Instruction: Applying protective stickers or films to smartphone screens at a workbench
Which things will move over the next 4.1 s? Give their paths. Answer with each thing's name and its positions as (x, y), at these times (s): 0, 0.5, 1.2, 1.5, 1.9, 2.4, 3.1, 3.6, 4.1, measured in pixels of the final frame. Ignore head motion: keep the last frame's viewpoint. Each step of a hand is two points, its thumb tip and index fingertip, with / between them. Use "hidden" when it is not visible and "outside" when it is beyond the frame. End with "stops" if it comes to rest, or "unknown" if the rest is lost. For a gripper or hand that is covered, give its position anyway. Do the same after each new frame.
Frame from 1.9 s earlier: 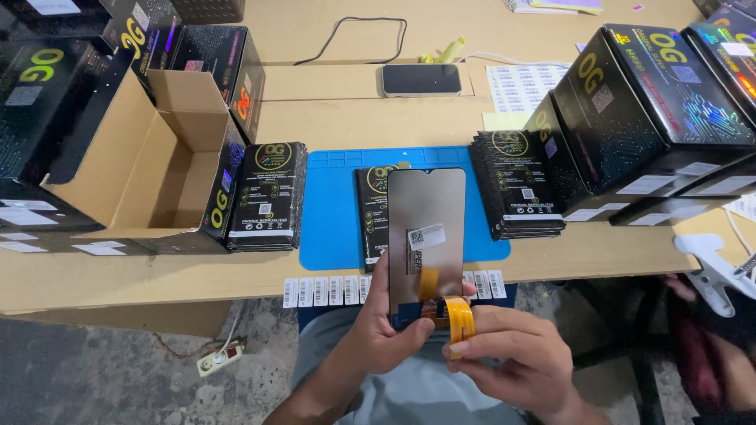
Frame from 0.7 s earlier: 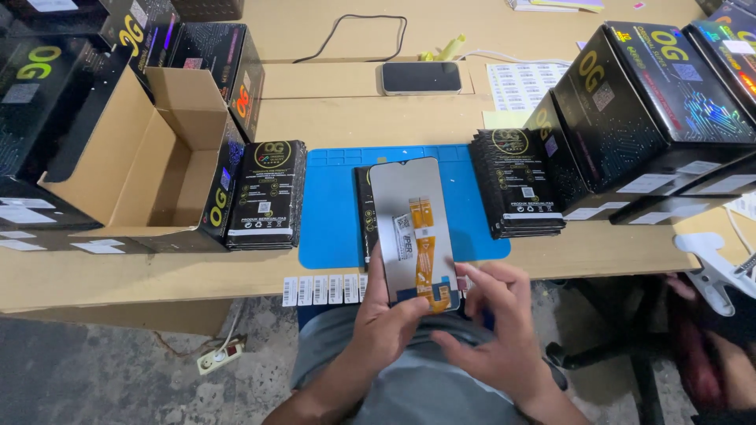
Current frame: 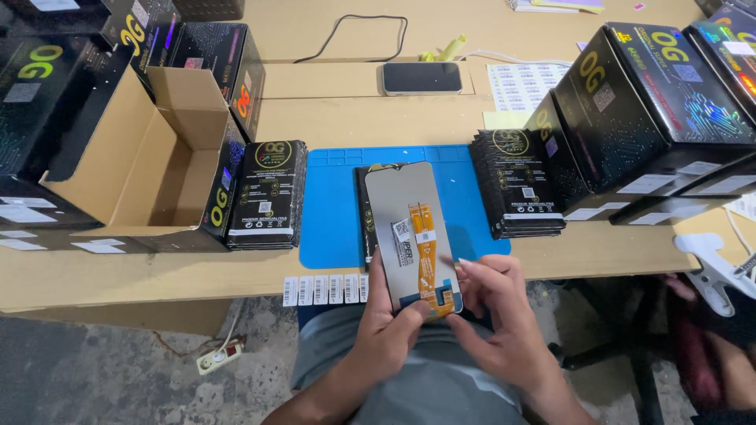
phone display panel with orange flex cable: (412, 241) (467, 243) (486, 274) (485, 263) (462, 232) (439, 192) (413, 192) (426, 197) (460, 231)
clear printed protective film: hidden (467, 243) (486, 274) (485, 263) (461, 240) (391, 321) (453, 333) (509, 287) (462, 229)
left hand: (425, 300)/(386, 242) (449, 306)/(440, 256) (443, 326)/(449, 312) (456, 334)/(459, 300) (438, 297)/(449, 277) (398, 240)/(430, 251) (426, 260)/(423, 230) (423, 265)/(419, 233) (430, 291)/(443, 267)
right hand: (452, 316)/(463, 266) (461, 311)/(451, 248) (553, 245)/(545, 227) (549, 213)/(552, 206) (456, 259)/(459, 255) (375, 417)/(397, 403) outside/(504, 414) (596, 310)/(592, 304) (557, 200)/(547, 208)

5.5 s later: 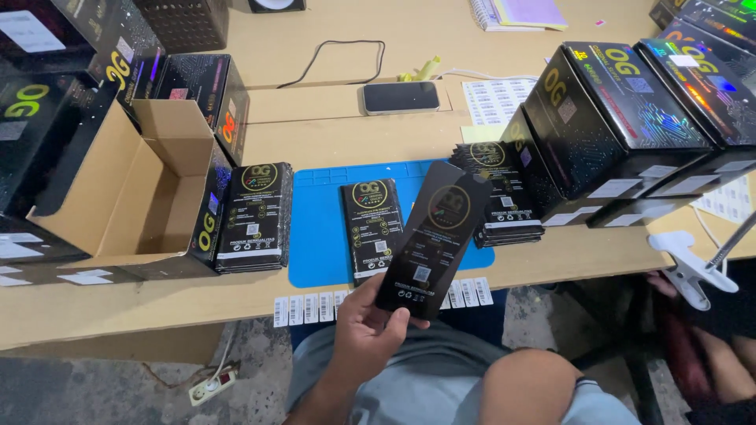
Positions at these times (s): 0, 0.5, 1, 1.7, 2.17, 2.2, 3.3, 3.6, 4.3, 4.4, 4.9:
phone display panel with orange flex cable: (435, 241) (434, 238) (396, 223) (393, 221) (399, 223) (400, 223) (414, 225) (422, 230) (362, 248) (348, 254) (388, 263)
clear printed protective film: (435, 241) (434, 238) (396, 223) (393, 221) (399, 223) (400, 223) (414, 225) (422, 230) hidden hidden hidden
left hand: (408, 309)/(414, 278) (406, 306)/(413, 277) (389, 295)/(387, 264) (393, 290)/(387, 254) (400, 298)/(391, 254) (400, 298)/(390, 255) (408, 301)/(408, 262) (411, 304)/(407, 268) (364, 300)/(379, 263) (357, 305)/(398, 283) (390, 312)/(428, 307)

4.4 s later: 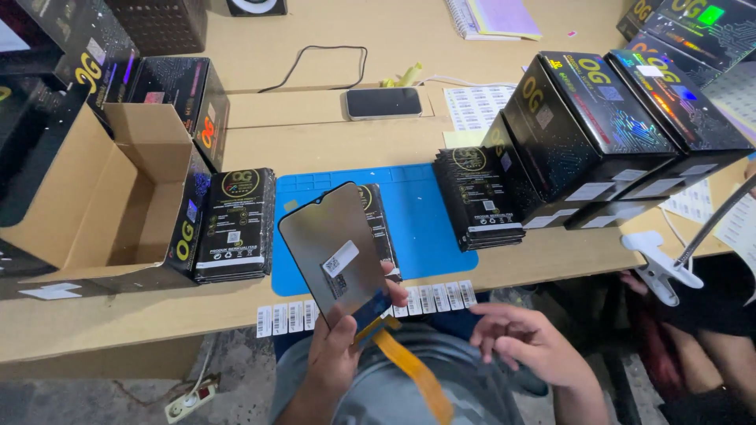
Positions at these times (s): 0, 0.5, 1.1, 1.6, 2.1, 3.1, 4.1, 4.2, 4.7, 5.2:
phone display panel with orange flex cable: (337, 260) (377, 268) (422, 282) (423, 286) (431, 262) (542, 273) (574, 267) (576, 266) (558, 286) (533, 290)
black OG packaging pouch: (377, 222) (377, 222) (377, 222) (377, 222) (377, 222) (373, 226) (371, 255) (372, 258) (394, 309) (421, 337)
small white barcode sticker: (468, 293) (470, 291) (437, 268) (433, 266) (437, 247) hidden hidden hidden hidden hidden
clear printed protective film: hidden hidden hidden hidden hidden (542, 273) (574, 267) (576, 266) (558, 286) (533, 290)
left hand: (347, 312)/(387, 288) (380, 318)/(418, 312) (416, 336)/(441, 320) (414, 334)/(441, 308) (419, 319)/(441, 273) (424, 298)/(428, 250) (374, 289)/(388, 233) (371, 295)/(399, 233) (383, 343)/(432, 285) (425, 355)/(442, 310)
right hand: (492, 338)/(470, 308) (504, 314)/(478, 299) (423, 268)/(460, 287) (459, 257)/(518, 275) (504, 357)/(487, 355) (542, 299)/(537, 296) (565, 298)/(569, 276) (566, 297)/(569, 274) (557, 317)/(557, 286) (519, 322)/(517, 293)

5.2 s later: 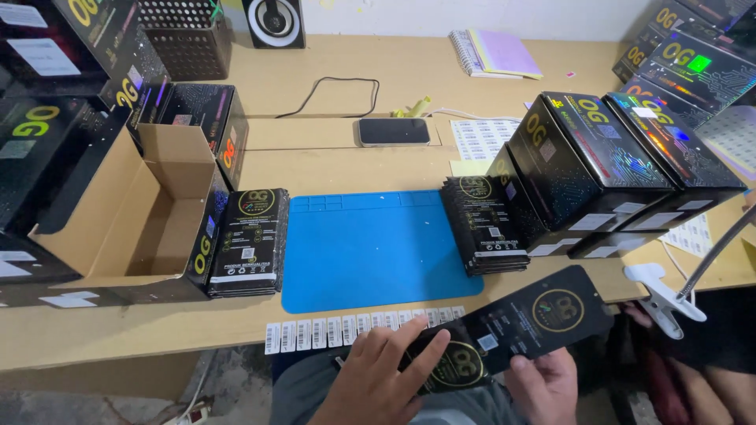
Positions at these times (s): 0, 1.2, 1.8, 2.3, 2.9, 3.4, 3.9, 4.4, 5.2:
black OG packaging pouch: (425, 360) (426, 331) (478, 219) (483, 226) (490, 222) stops
phone display panel with orange flex cable: hidden hidden hidden hidden hidden hidden hidden (555, 295) (440, 329)
black OG packaging pouch: (250, 238) (250, 238) (250, 238) (245, 243) (278, 298) (404, 338) (422, 367) (351, 258) (362, 270)
left hand: (428, 380)/(446, 334) (442, 377)/(398, 291) (377, 329)/(354, 266) (262, 311)/(266, 274) (268, 372)/(272, 353) (364, 376)/(375, 333) (395, 406)/(400, 358) (361, 326)/(352, 289) (421, 373)/(447, 329)
right hand: (520, 351)/(519, 322) (448, 401)/(425, 336) (502, 267)/(495, 250) (500, 272)/(508, 238) (526, 330)/(510, 317) (485, 343)/(478, 338) (460, 380)/(440, 369) (592, 315)/(583, 288) (518, 324)/(497, 317)

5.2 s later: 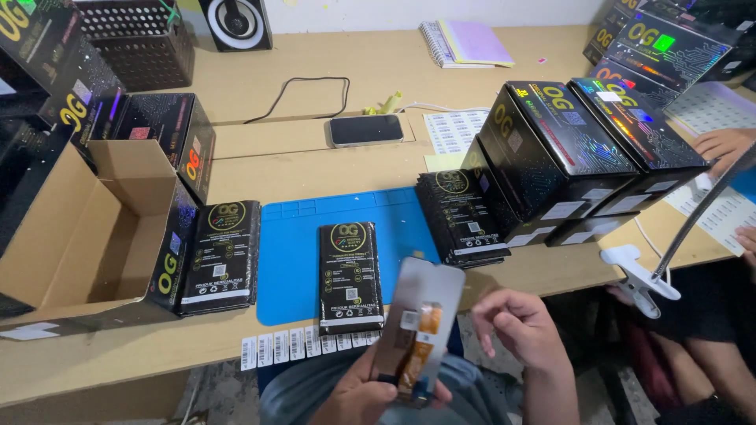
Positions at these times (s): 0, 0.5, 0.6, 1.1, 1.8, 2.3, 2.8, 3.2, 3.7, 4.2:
phone display panel with orange flex cable: (417, 331) (358, 264) (353, 263) (364, 274) (344, 266) (374, 279) (383, 285) (383, 284) (377, 285) (379, 278)
left hand: (398, 379)/(426, 329) (373, 360)/(377, 274) (372, 354)/(371, 269) (376, 357)/(369, 272) (355, 353)/(347, 261) (387, 369)/(385, 290) (399, 356)/(404, 297) (397, 348)/(393, 293) (396, 347)/(386, 297) (388, 331)/(375, 285)
right hand: (495, 319)/(475, 313) (477, 363)/(433, 373) (466, 377)/(412, 357) (436, 389)/(389, 359) outside/(401, 424) (421, 403)/(426, 372) (423, 400)/(420, 371) (442, 395)/(428, 354) (413, 338)/(427, 275) (393, 358)/(419, 278)

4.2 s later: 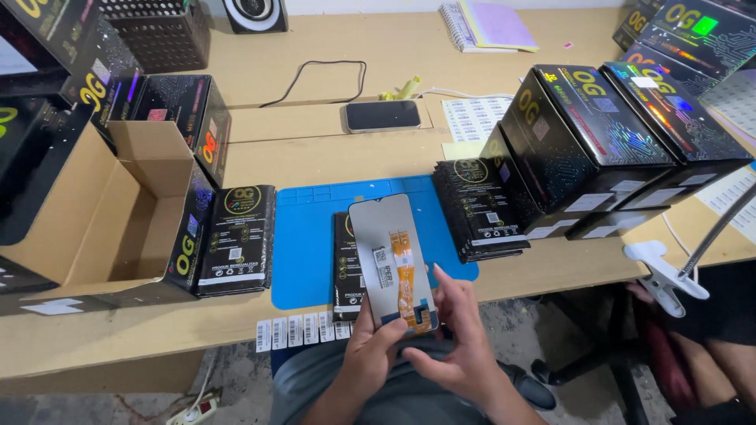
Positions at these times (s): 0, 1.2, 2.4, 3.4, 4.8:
phone display panel with orange flex cable: (395, 264) (456, 285) (458, 295) (397, 256) (386, 247)
clear printed protective film: hidden (456, 285) (458, 295) (450, 356) (407, 378)
left hand: (403, 318)/(390, 272) (437, 345)/(434, 288) (437, 357)/(444, 344) (399, 325)/(404, 305) (398, 317)/(400, 304)
right hand: (407, 344)/(436, 266) (456, 322)/(445, 298) (492, 260)/(502, 262) (520, 377)/(516, 376) outside

